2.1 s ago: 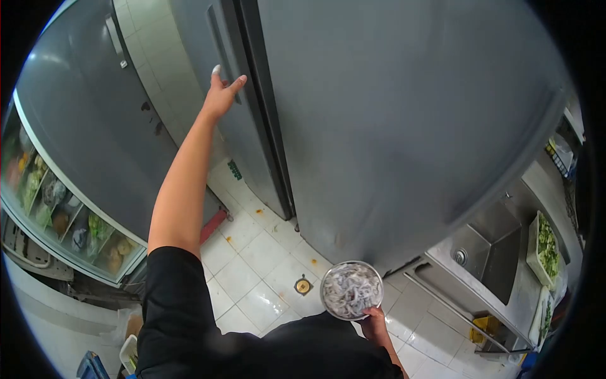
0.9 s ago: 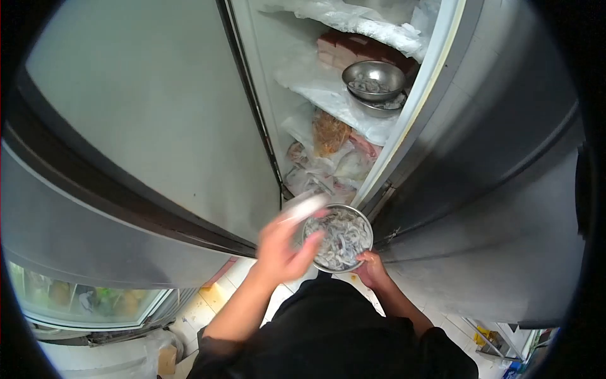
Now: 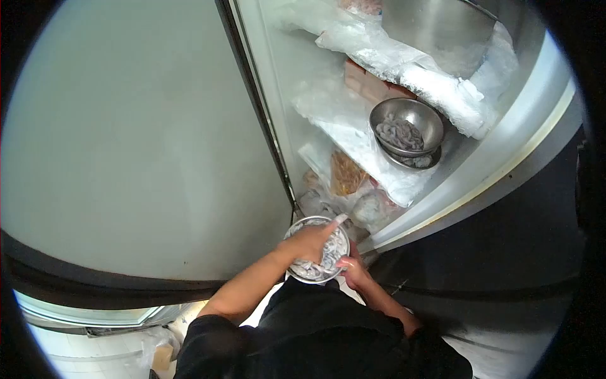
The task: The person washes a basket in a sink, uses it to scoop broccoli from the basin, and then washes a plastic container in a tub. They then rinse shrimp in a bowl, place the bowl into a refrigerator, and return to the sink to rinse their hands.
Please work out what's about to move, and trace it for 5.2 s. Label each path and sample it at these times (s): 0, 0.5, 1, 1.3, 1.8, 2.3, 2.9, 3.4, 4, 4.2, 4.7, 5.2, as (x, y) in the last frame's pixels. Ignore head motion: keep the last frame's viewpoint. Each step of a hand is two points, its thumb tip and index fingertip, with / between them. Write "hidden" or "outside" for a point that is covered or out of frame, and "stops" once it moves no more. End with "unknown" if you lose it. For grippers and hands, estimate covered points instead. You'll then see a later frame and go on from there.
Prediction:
steel bowl of shrimp: (318, 250) (312, 253) (315, 202) (308, 99) (328, 79) (329, 85) (331, 90) (332, 89) (332, 88) (333, 89) (340, 101) (330, 102)
left hand: (317, 257)/(341, 213) (314, 260)/(325, 219) (294, 185)/(289, 139) (287, 118)/(254, 79) (318, 98)/(294, 58) (320, 99)/(292, 63) (321, 99)/(294, 63) (321, 99)/(298, 62) (323, 97)/(300, 63) (323, 98)/(300, 63) (325, 100)/(291, 82) (310, 104)/(316, 108)
right hand: (337, 259)/(342, 236) (335, 257)/(337, 238) (334, 214)/(334, 201) (332, 112)/(329, 114) (332, 93)/(338, 89) (339, 92)/(336, 80) (337, 97)/(343, 92) (335, 95)/(341, 85) (333, 90)/(338, 82) (337, 91)/(340, 84) (337, 103)/(345, 97) (331, 102)/(337, 99)

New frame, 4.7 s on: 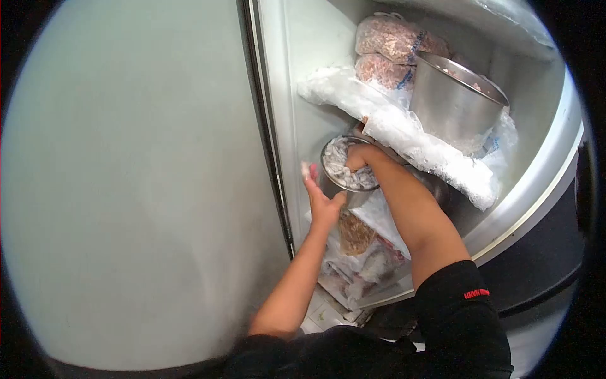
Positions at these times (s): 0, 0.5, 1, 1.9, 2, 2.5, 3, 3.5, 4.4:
steel bowl of shrimp: (349, 167) (344, 179) (336, 294) outside outside hidden hidden hidden hidden
left hand: (348, 187)/(305, 160) (328, 188)/(328, 181) (324, 318)/(328, 298) outside outside unknown
right hand: (349, 173)/(353, 160) (348, 181)/(350, 170) (348, 302)/(349, 287) unknown

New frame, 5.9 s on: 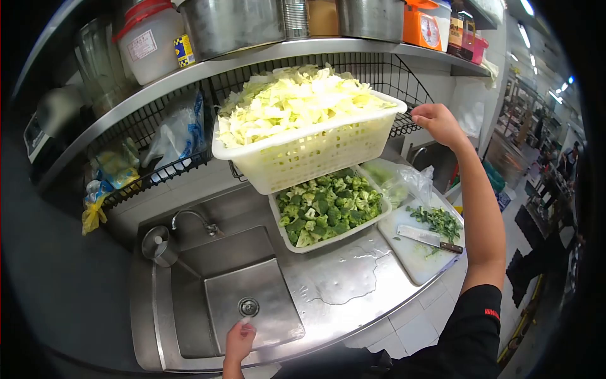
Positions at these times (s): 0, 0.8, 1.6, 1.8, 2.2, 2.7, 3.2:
left hand: (253, 328)/(249, 319) (250, 349)/(243, 343) (215, 353)/(211, 343) (181, 378)/(173, 373) outside outside unknown
right hand: (416, 114)/(414, 109) (419, 153)/(416, 147) (253, 306)/(257, 293) (247, 319)/(247, 311) (208, 351)/(207, 347) outside unknown

